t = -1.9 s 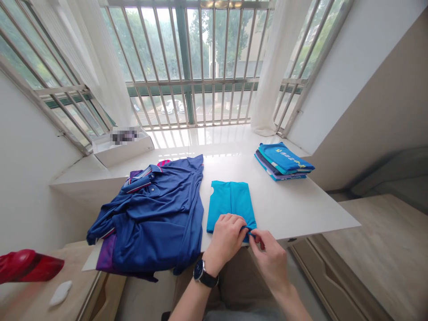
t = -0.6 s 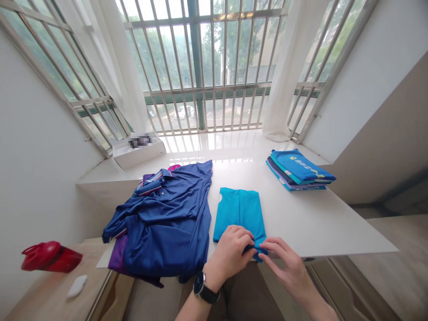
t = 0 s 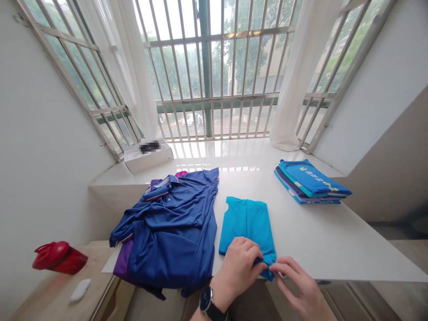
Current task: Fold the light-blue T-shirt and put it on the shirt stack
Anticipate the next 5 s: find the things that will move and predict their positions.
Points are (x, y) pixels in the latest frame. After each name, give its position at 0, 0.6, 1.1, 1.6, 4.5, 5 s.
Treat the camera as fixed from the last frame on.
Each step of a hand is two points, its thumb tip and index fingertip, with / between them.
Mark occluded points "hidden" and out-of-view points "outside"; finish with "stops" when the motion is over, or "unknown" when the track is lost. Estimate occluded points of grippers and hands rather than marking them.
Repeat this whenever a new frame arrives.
left hand: (266, 266)/(264, 261) (259, 258)/(263, 258) (256, 257)/(264, 257) (258, 261)/(264, 261) (262, 265)/(263, 262) (268, 272)/(266, 256)
right hand: (276, 274)/(269, 272) (270, 264)/(263, 266) (270, 262)/(271, 270) (268, 267)/(273, 268) unknown

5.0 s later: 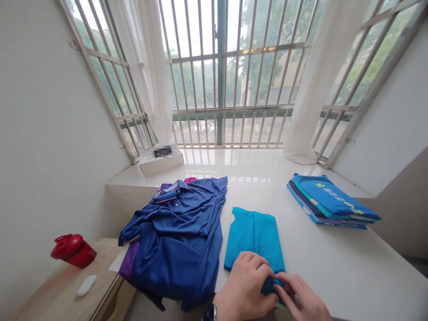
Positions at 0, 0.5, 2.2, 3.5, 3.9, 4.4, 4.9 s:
light-blue T-shirt with white print: (255, 246) (252, 236) (264, 276) (316, 221) (344, 180) (332, 193) (334, 186)
left hand: (277, 296)/(275, 278) (276, 277)/(272, 270) (256, 300)/(262, 298) (333, 178)/(310, 185) (341, 157)/(330, 162) (323, 176)/(314, 177) (373, 213)/(363, 194)
right hand: (276, 286)/(274, 278) (278, 272)/(276, 275) outside/(288, 291) (342, 253)/(313, 230) (367, 194)/(362, 193) (358, 197)/(355, 203) (334, 170)/(327, 169)

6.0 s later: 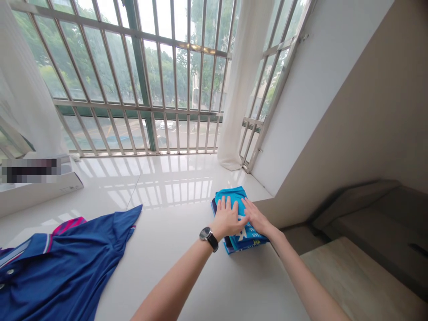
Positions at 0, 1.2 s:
left hand: (250, 218)/(238, 202) (237, 203)/(232, 193)
right hand: (245, 209)/(242, 200) (233, 217)/(247, 203)

